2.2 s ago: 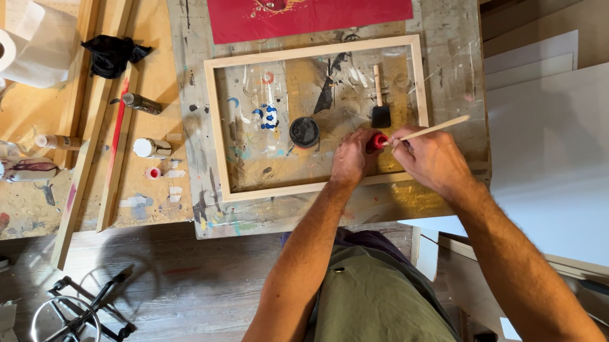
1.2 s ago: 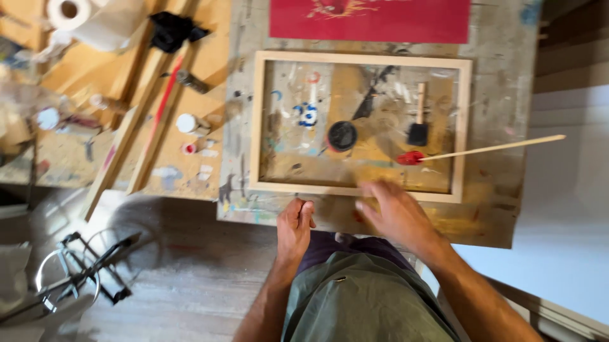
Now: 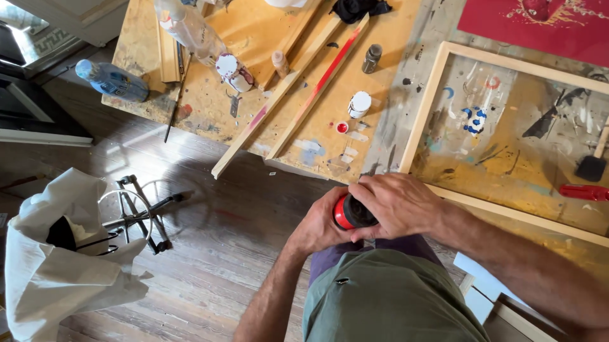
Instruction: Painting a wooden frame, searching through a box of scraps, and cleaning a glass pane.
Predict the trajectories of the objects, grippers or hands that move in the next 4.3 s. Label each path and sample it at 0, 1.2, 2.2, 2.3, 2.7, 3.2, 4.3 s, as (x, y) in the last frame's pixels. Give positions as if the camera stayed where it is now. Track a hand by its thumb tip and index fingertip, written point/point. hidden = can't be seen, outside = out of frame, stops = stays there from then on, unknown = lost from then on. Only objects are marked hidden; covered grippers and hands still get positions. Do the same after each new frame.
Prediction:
red jar with black lid: (353, 212) (322, 153) (322, 153) (322, 153) hidden hidden hidden
left hand: (364, 236)/(354, 194) (287, 194)/(293, 174) (210, 257)/(214, 250) (227, 261)/(236, 254) (279, 268)/(271, 265) (282, 267)/(272, 264) (290, 265)/(282, 260)
right hand: (352, 242)/(348, 189) (434, 146)/(383, 162) (272, 244)/(279, 244) (277, 236)/(285, 235) (289, 179)/(294, 175) (282, 196)/(289, 194) (289, 209)/(287, 208)

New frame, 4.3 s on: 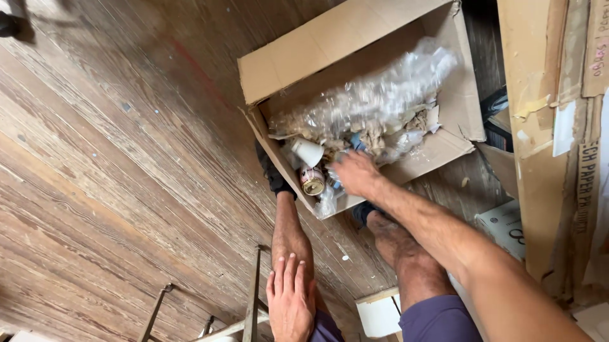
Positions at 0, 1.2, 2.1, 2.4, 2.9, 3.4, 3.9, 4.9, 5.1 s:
crinkled clear plastic wrap: (376, 95) (384, 72) (402, 98) (418, 124) (406, 115) (384, 119) (331, 123) stops
long white board strip: hidden (417, 83) (368, 92) (379, 117) (365, 111) (396, 111) stops
crumpled white plastic wad: (404, 143) (404, 143) (404, 143) (404, 143) (404, 143) (388, 156) (369, 171) (363, 174) (363, 174)
right hand: (349, 175)/(340, 167) (323, 127)/(312, 81) (349, 118)/(340, 108) (347, 134)/(360, 134) (338, 138)/(335, 120) (332, 179)/(338, 173) (375, 156)/(377, 160) (371, 129)/(365, 128) (365, 167)/(365, 173)

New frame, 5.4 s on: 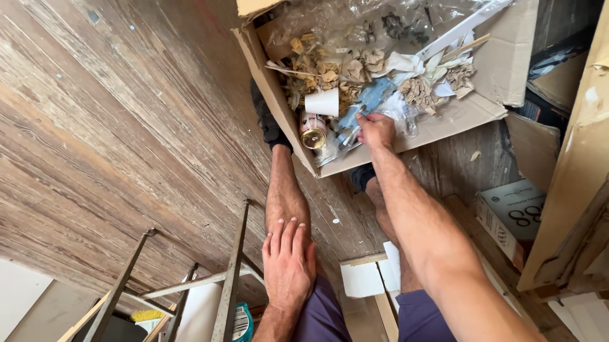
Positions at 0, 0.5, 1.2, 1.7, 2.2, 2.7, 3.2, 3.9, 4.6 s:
blue paint-stained scrap: (366, 106) (386, 62) (360, 33) hidden hidden hidden hidden hidden hidden
crumpled white plastic wad: (398, 111) (398, 111) (379, 112) (346, 53) (358, 90) stops
crumpled translucent glove: hidden hidden hidden hidden (407, 71) (423, 30) (420, 37) stops
narrow glass pane: hidden hidden hidden hidden hidden hidden hidden (451, 115) (434, 186)
left hand: (313, 243)/(302, 224) (313, 241)/(302, 223) (314, 243)/(303, 224) (315, 244)/(305, 224) (313, 245)/(303, 225) (314, 244)/(303, 225) (332, 250)/(316, 232) (332, 259)/(319, 241) (352, 247)/(342, 222)
right hand: (359, 117)/(365, 117) (394, 70)/(390, 63) (383, 116)/(412, 91) (374, 59)/(384, 35) (410, 77)/(400, 85) (429, 57)/(427, 54) (380, 100)/(385, 91) (481, 97)/(486, 96) (489, 176)/(489, 171)

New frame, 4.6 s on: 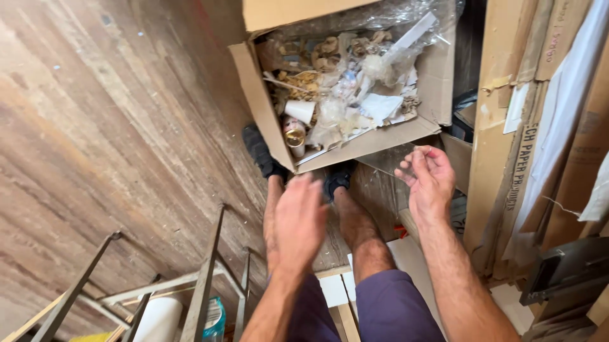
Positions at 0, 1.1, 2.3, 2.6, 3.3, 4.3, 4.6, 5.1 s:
cardboard box of scraps: (344, 81) (350, 81) (421, 87) stops
narrow glass pane: (385, 161) (383, 175) outside outside outside outside outside outside
left hand: (326, 204)/(319, 183) (315, 154)/(292, 136) outside outside outside outside outside outside
right hand: (420, 152)/(421, 149) (430, 178)/(431, 174) outside outside outside outside outside outside

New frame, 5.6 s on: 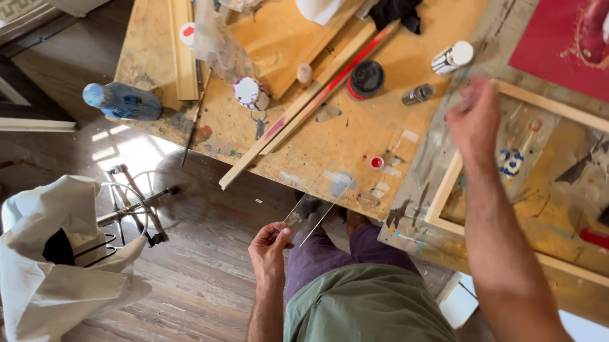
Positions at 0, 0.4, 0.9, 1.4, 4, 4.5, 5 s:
narrow glass pane: (312, 211) (312, 207) (256, 218) (122, 214) hidden outside outside
small dark bottle: (418, 94) (409, 96) (406, 92) hidden outside outside hidden
left hand: (288, 229)/(284, 227) (288, 224)/(284, 222) (220, 238)/(219, 236) (119, 257)/(113, 257) unknown
right hand: (452, 105)/(472, 78) (416, 106)/(421, 103) (396, 97)/(411, 82) (202, 48)/(201, 36) outside outside outside

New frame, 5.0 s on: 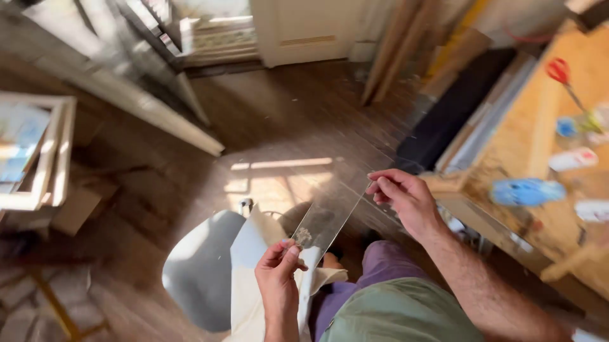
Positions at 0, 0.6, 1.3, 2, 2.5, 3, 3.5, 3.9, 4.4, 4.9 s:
narrow glass pane: (330, 214) (553, 285) outside (589, 325) outside outside outside outside stops
crumpled white tissue: hidden (593, 132) (593, 132) (579, 135) outside (605, 279) outside (601, 284) outside (603, 288)
left hand: (297, 249)/(292, 243) (496, 293)/(490, 286) (591, 339)/(591, 327) outside outside/(596, 324) (601, 334)/(587, 319) (605, 336)/(590, 322) stops
right hand: (380, 182)/(370, 179) outside outside (577, 141)/(598, 127) outside outside outside outside outside (603, 331)/(598, 321)

